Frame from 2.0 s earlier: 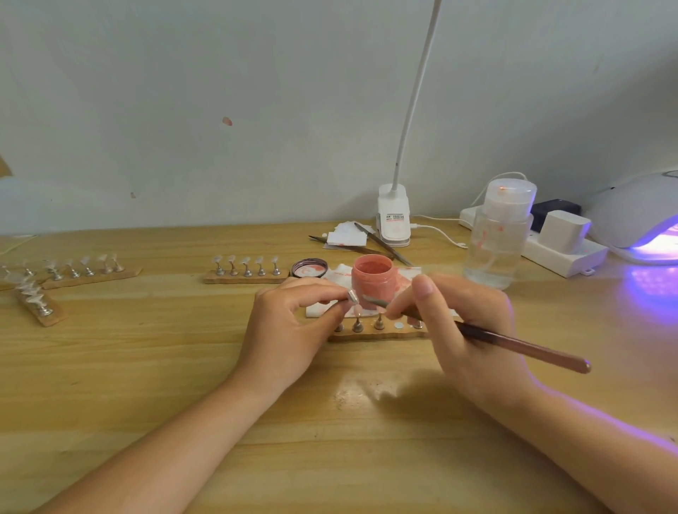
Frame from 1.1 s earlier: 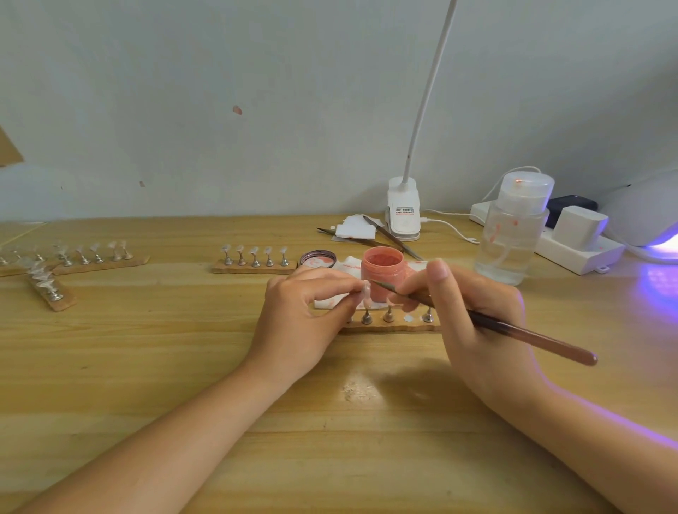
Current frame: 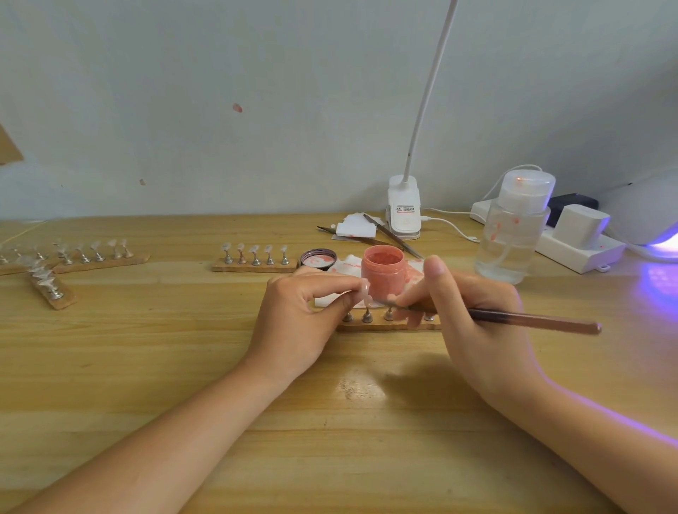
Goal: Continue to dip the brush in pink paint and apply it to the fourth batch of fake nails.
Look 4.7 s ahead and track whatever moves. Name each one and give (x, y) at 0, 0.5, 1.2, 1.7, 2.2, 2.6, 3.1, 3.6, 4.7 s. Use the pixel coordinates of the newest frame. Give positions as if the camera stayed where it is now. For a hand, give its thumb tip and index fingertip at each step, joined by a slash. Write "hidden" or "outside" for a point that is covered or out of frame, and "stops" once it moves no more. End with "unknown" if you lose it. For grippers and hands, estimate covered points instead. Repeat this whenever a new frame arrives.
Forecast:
brown nail brush: (485, 316) (485, 318) (487, 323) (493, 319) (482, 314) (473, 331) (478, 327) (479, 324) (487, 317)
left hand: (363, 289)/(374, 275) (365, 292)/(383, 282) (375, 294)/(381, 284) (369, 297)/(378, 286) (369, 288)/(378, 276) (367, 290)/(378, 273) (366, 291)/(379, 276) (367, 293)/(380, 280) (378, 292)/(385, 284)
right hand: (427, 261)/(398, 306) (431, 261)/(398, 302) (424, 262)/(400, 307) (429, 262)/(401, 307) (424, 258)/(406, 258) (409, 272)/(386, 305) (424, 265)/(390, 303) (429, 264)/(390, 301) (423, 259)/(397, 313)

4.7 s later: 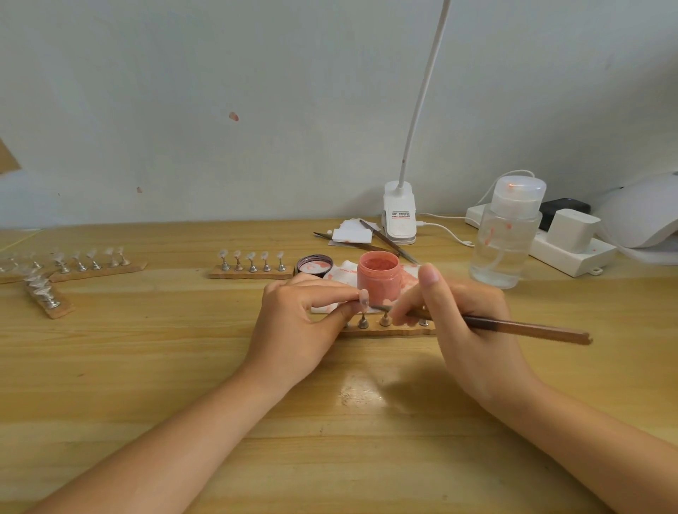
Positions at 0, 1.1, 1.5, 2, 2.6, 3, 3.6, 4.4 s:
brown nail brush: (479, 322) (438, 317) (435, 319) (450, 307) (476, 317) (492, 301) (432, 332) (425, 211)
fake nail on metal peg: (361, 300) (369, 301) (378, 299) (405, 315) stops
fake nail on metal peg: (424, 321) (424, 321) (424, 321) (424, 318) (425, 314) (435, 294) (374, 304) (353, 287)
left hand: (373, 298)/(380, 290) (383, 308)/(388, 278) (393, 316)/(395, 295) (372, 327)/(364, 276) (369, 326)/(364, 285) (371, 326)/(365, 285) (382, 311)/(370, 306) (351, 294)/(361, 287)
right hand: (416, 265)/(391, 319) (362, 313)/(384, 283) (369, 306)/(381, 289) (398, 310)/(405, 296) (417, 312)/(423, 298) (428, 288)/(438, 273) (365, 305)/(381, 289) (376, 205)/(398, 231)

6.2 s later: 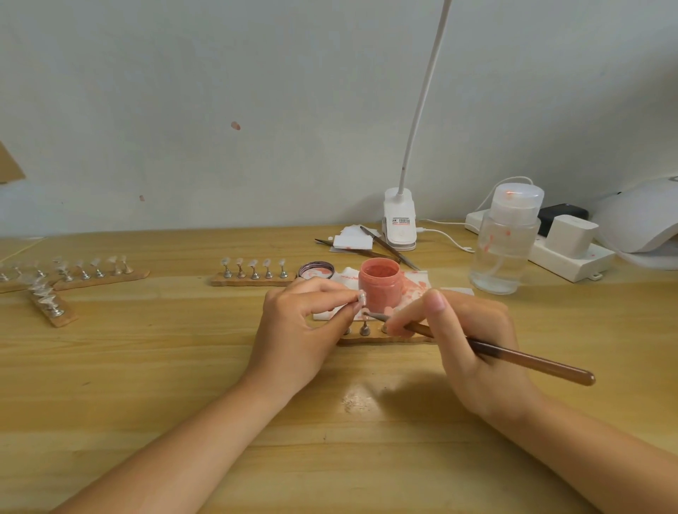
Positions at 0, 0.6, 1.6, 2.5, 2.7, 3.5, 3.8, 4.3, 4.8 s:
brown nail brush: (479, 347) (489, 338) (479, 331) (481, 335) (470, 342) (485, 333) (469, 338) (472, 333) (486, 325)
left hand: (358, 301)/(367, 290) (361, 302)/(372, 294) (362, 308)/(375, 298) (358, 305)/(358, 302) (356, 304)/(360, 296) (355, 300)/(366, 289) (364, 299)/(370, 286) (367, 299)/(373, 291) (366, 305)/(369, 285)
right hand: (416, 285)/(374, 318) (442, 275)/(392, 314) (441, 272)/(388, 320) (436, 278)/(391, 308) (420, 284)/(382, 322) (446, 275)/(394, 307) (425, 282)/(382, 315) (431, 276)/(381, 309) (439, 264)/(392, 310)

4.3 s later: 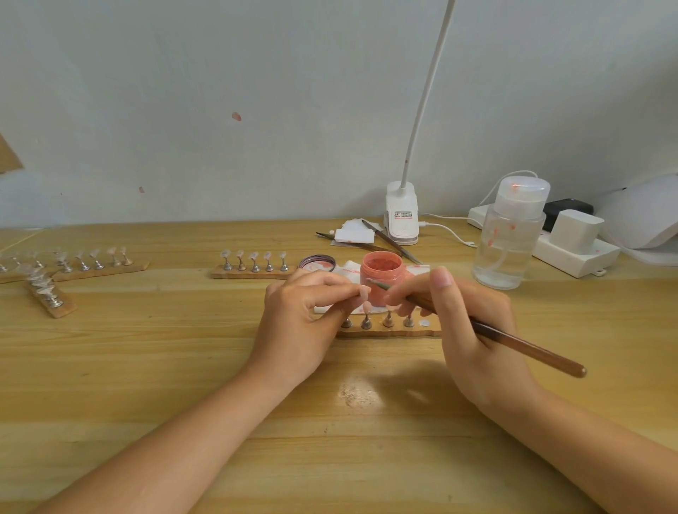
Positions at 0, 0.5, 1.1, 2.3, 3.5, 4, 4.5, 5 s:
brown nail brush: (476, 326) (491, 319) (481, 318) (488, 325) (479, 327) (482, 321) (488, 318) (442, 323)
fake nail on metal peg: (361, 293) (361, 296) (361, 298) (365, 298) (363, 296) (362, 296) (362, 297) (373, 304)
left hand: (369, 292)/(375, 283) (368, 297)/(371, 278) (368, 301)/(370, 278) (368, 299)/(378, 283) (374, 297)/(379, 294) (372, 297)/(374, 290) (374, 299)/(378, 287) (374, 311)/(389, 303)
right hand: (435, 268)/(383, 302) (443, 256)/(394, 302) (435, 257)/(387, 306) (439, 264)/(390, 306) (435, 269)/(388, 309) (441, 263)/(386, 301) (427, 266)/(393, 288) (364, 314)/(364, 285)

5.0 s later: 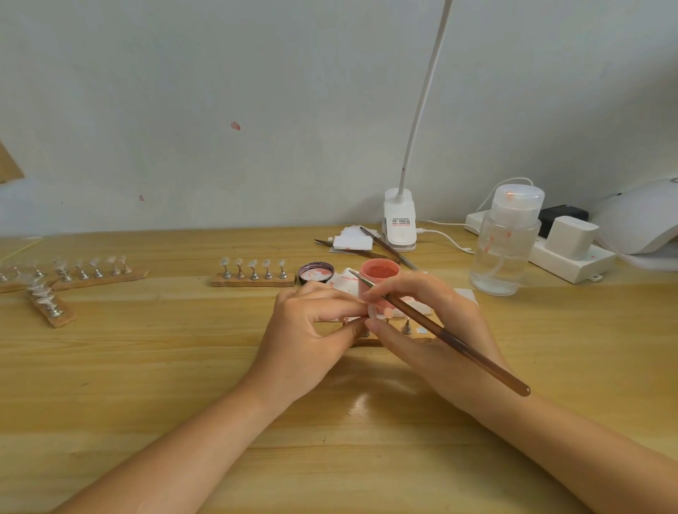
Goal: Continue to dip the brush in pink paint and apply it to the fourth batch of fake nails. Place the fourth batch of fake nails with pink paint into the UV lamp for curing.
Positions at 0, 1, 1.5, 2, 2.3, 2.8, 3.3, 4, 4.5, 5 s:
brown nail brush: (439, 332) (488, 326) (485, 325) (472, 360) (473, 361) (513, 320) (488, 347) (472, 345) stops
fake nail on metal peg: (407, 325) (407, 325) (407, 325) (410, 321) (411, 319) (414, 315) (415, 314) (461, 306) (651, 236) outside
fake nail on metal peg: (371, 313) (425, 323) (425, 323) (426, 320) (427, 318) (429, 315) (429, 314) (476, 310) (674, 243) outside
wooden strip holding fake nails: (381, 338) (387, 333) (387, 333) (386, 326) (385, 327) (393, 322) (394, 322) (432, 314) (614, 241) outside
left hand: (372, 320)/(386, 311) (373, 338)/(356, 297) (369, 339)/(359, 299) (376, 332)/(366, 319) (372, 329)/(363, 324) (376, 330)/(361, 324) (372, 332)/(361, 329) (413, 316)/(401, 296) (607, 228)/(564, 195) outside/(667, 210)
right hand: (362, 323)/(362, 294) (419, 317)/(419, 291) (421, 305)/(423, 289) (394, 303)/(383, 340) (392, 303)/(383, 342) (424, 267)/(414, 283) (470, 309)/(442, 293) (468, 330)/(471, 306) outside/(625, 271) outside

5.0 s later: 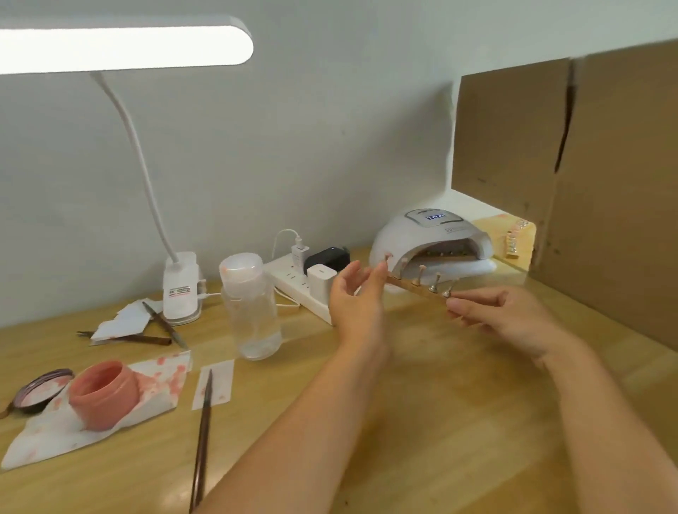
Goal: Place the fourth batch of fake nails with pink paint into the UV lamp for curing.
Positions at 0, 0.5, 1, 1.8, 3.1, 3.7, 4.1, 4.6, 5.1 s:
fake nail on metal peg: (435, 283) (469, 285) hidden hidden hidden hidden hidden hidden hidden
fake nail on metal peg: (449, 290) (479, 290) hidden hidden hidden hidden hidden hidden hidden
wooden strip holding fake nails: (417, 288) (456, 282) (428, 273) (427, 271) (430, 266) (431, 264) (430, 264) (435, 256) (440, 242)
wooden strip holding fake nails: (445, 258) (445, 258) (445, 258) (445, 258) (513, 277) (517, 261) hidden hidden hidden
left hand: (384, 260)/(366, 256) (460, 289)/(468, 285) (426, 283)/(427, 262) (425, 288)/(424, 256) (435, 290)/(443, 267) (430, 288)/(443, 270) (431, 289)/(442, 270) (428, 282)/(438, 268) (396, 256)/(404, 233)
right hand: (441, 304)/(440, 298) (471, 295)/(477, 294) (427, 272)/(445, 286) (467, 259)/(466, 257) (513, 286)/(531, 302) (492, 266)/(514, 283) (476, 266)/(475, 269) (448, 253)/(454, 263) (443, 250)/(447, 267)

